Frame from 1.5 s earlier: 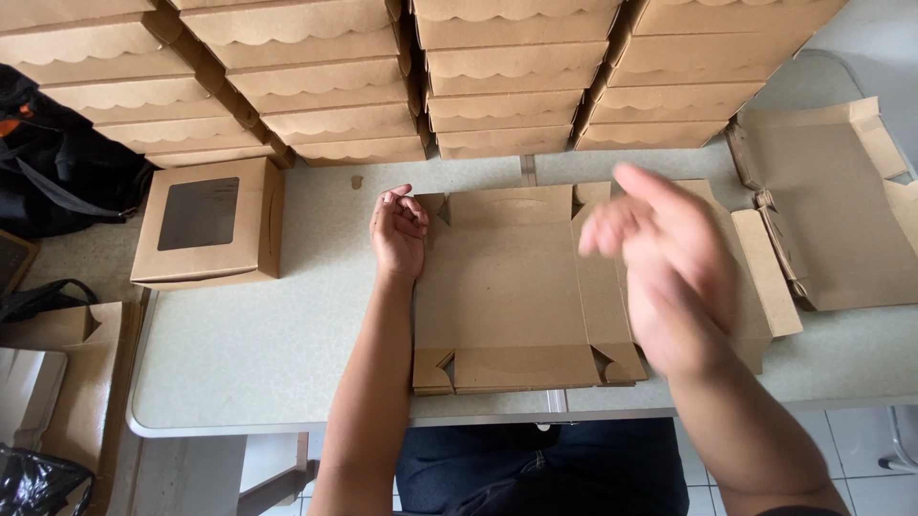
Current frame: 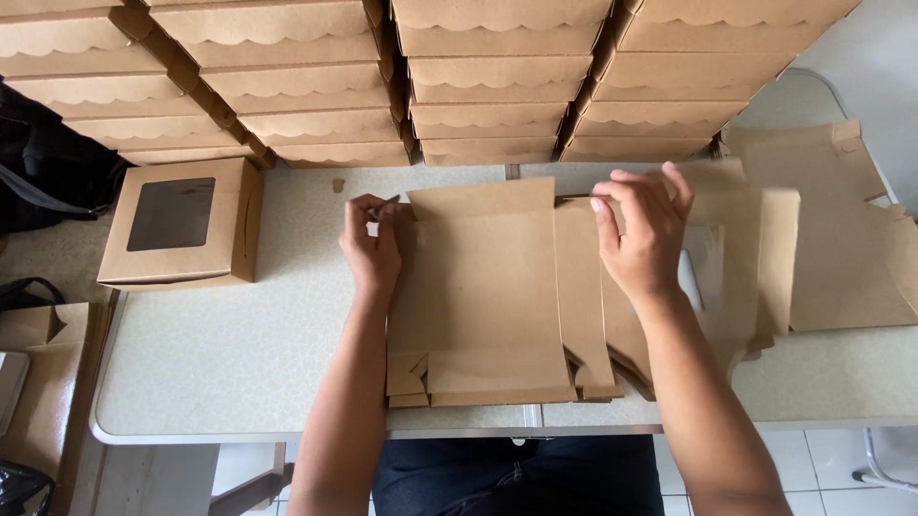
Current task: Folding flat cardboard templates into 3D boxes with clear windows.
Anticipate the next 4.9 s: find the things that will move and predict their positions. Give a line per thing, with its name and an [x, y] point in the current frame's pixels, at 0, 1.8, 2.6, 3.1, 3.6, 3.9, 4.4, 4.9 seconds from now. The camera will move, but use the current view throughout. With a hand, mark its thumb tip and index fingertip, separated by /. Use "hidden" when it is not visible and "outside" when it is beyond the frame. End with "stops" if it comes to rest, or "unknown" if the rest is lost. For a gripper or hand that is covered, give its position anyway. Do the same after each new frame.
brown cardboard box template with clear window: [581, 284] [543, 232] [552, 235] [549, 236] [543, 242] [545, 246] [533, 252] [577, 237]
left hand: [386, 209]/[380, 205] [374, 206]/[368, 202] [367, 207]/[360, 207] [363, 211]/[355, 213] [364, 209]/[355, 206] [364, 214]/[361, 207] [351, 222]/[350, 211] [367, 214]/[363, 210]

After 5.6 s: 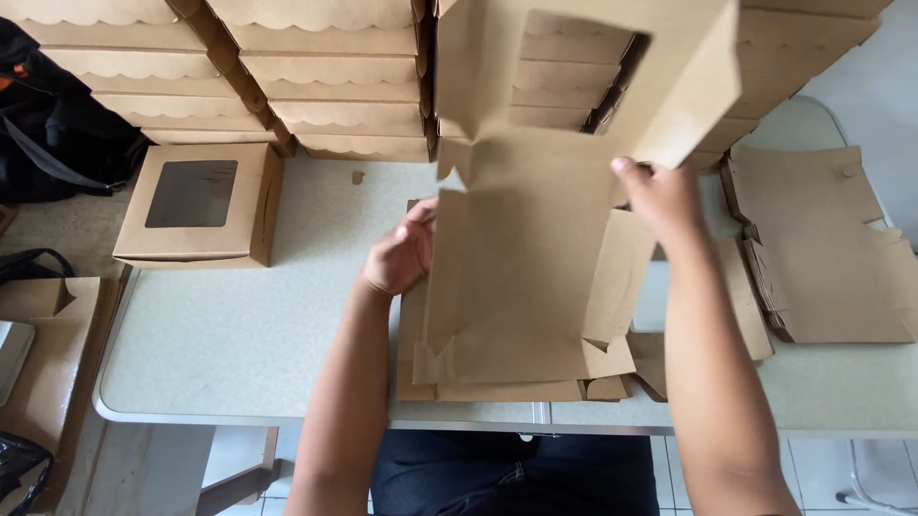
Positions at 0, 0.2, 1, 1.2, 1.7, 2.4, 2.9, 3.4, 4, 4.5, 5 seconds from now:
brown cardboard box template with clear window: [538, 208] [514, 224] [519, 232] [513, 235] [509, 238] [508, 240] [518, 240] [510, 241] [496, 240] [487, 241] [484, 244]
left hand: [402, 226]/[441, 204] [436, 207]/[435, 174] [430, 201]/[441, 193] [444, 215]/[441, 186] [436, 204]/[435, 201] [442, 203]/[443, 180] [455, 224]/[441, 186] [439, 216]/[427, 189] [417, 206]/[435, 197] [401, 202]/[423, 196] [397, 198]/[425, 196]
right hand: [615, 155]/[628, 157] [578, 178]/[584, 174] [612, 204]/[603, 186] [593, 224]/[597, 187] [566, 217]/[582, 194] [596, 208]/[586, 191] [611, 196]/[593, 183] [603, 206]/[588, 199] [558, 241]/[554, 233] [556, 238]/[549, 213] [556, 253]/[546, 241]

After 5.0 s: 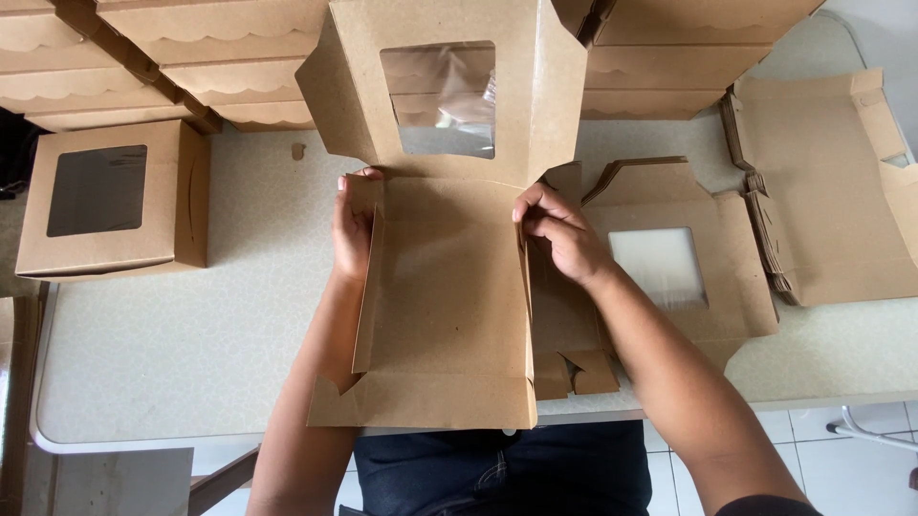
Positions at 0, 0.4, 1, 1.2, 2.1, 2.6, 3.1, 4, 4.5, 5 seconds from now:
brown cardboard box template with clear window: [448, 226] [443, 232] [463, 229] [499, 235] [498, 232] [490, 223] [480, 222] [497, 228] [516, 225] [487, 218]
left hand: [341, 180]/[376, 173] [339, 183]/[377, 175] [350, 183]/[387, 170] [400, 212]/[414, 185] [424, 215]/[435, 225] [407, 225]/[424, 181] [391, 214]/[411, 176] [393, 239]/[412, 173] [452, 297]/[446, 219] [401, 215]/[407, 182]
right hand: [531, 232]/[519, 219] [524, 242]/[513, 242] [524, 230]/[537, 213] [554, 202]/[560, 182] [574, 183]/[563, 172] [573, 180]/[551, 169] [565, 192]/[542, 163] [588, 174]/[555, 158] [589, 173]/[558, 161] [577, 185]/[557, 168]

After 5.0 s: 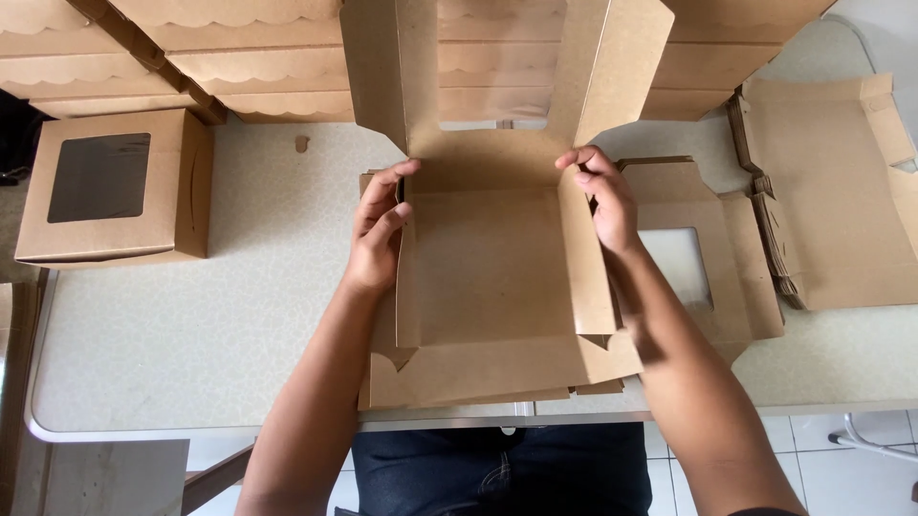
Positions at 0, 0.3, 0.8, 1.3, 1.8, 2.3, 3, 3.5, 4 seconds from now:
brown cardboard box template with clear window: [491, 212] [480, 206] [511, 202] [502, 205] [494, 206] [475, 210] [467, 212] [466, 212] [465, 242]
left hand: [404, 207]/[411, 174] [401, 198]/[402, 158] [426, 229]/[435, 167] [432, 216]/[450, 205] [438, 212]/[444, 204] [395, 194]/[403, 167] [388, 193]/[396, 167] [389, 188]/[396, 175] [373, 199]/[388, 187]
right hand: [582, 181]/[562, 163] [559, 178]/[559, 162] [438, 217]/[450, 214] [445, 257]/[464, 266] [447, 258]/[463, 263] [558, 180]/[565, 202] [538, 195]/[551, 218] [541, 198]/[558, 214] [566, 187]/[569, 212]

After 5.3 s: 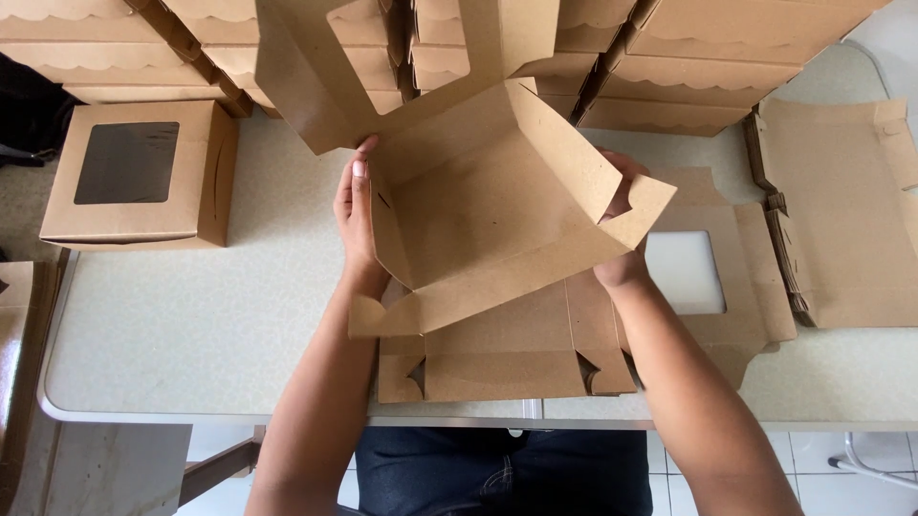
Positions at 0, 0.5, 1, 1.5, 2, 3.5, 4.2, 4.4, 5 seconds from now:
brown cardboard box template with clear window: [473, 186] [462, 186] [458, 184] [449, 185] [457, 186] [453, 178] [476, 174] [498, 174] [485, 175]
left hand: [357, 164]/[369, 135] [355, 169]/[356, 137] [364, 180]/[352, 149] [359, 180]/[346, 149] [367, 184]/[352, 152] [379, 187]/[362, 157] [404, 203]/[393, 169] [428, 219]/[413, 173] [412, 205]/[397, 163]
right hand: [621, 222]/[591, 164] [632, 231]/[606, 157] [586, 190]/[547, 184] [593, 184]/[581, 212] [586, 184]/[575, 220] [516, 322]/[521, 250] [486, 277]/[514, 295] [475, 279]/[508, 279] [466, 311]/[493, 264]

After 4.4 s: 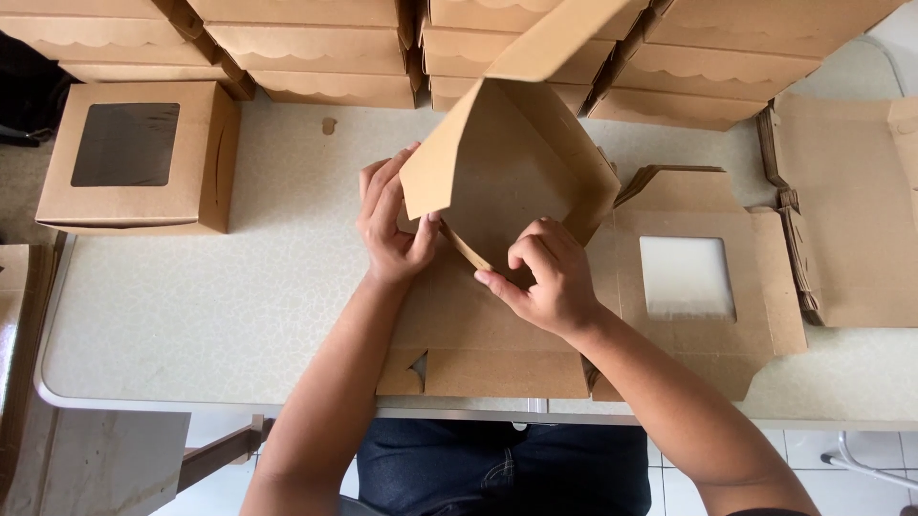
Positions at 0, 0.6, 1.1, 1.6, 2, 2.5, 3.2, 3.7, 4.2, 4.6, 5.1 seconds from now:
brown cardboard box template with clear window: [509, 165] [496, 166] [486, 172] [506, 180] [524, 195] [544, 211] [545, 214] [539, 206] [534, 207] [538, 211] [540, 219]
left hand: [437, 209]/[422, 162] [420, 195]/[405, 151] [386, 175]/[390, 159] [415, 172]/[404, 164] [425, 173]/[409, 165] [418, 166]/[424, 162] [433, 174]/[435, 153] [422, 170]/[421, 140] [421, 170]/[408, 119] [426, 179]/[421, 135] [443, 201]/[439, 145]
right hand: [482, 272]/[516, 273] [473, 305]/[501, 257] [622, 206]/[611, 191] [700, 166]/[660, 102] [696, 176]/[683, 113] [687, 188]/[682, 119] [636, 169]/[622, 131] [589, 192]/[605, 147] [596, 190]/[594, 149] [591, 180]/[589, 139] [589, 176]/[585, 136]

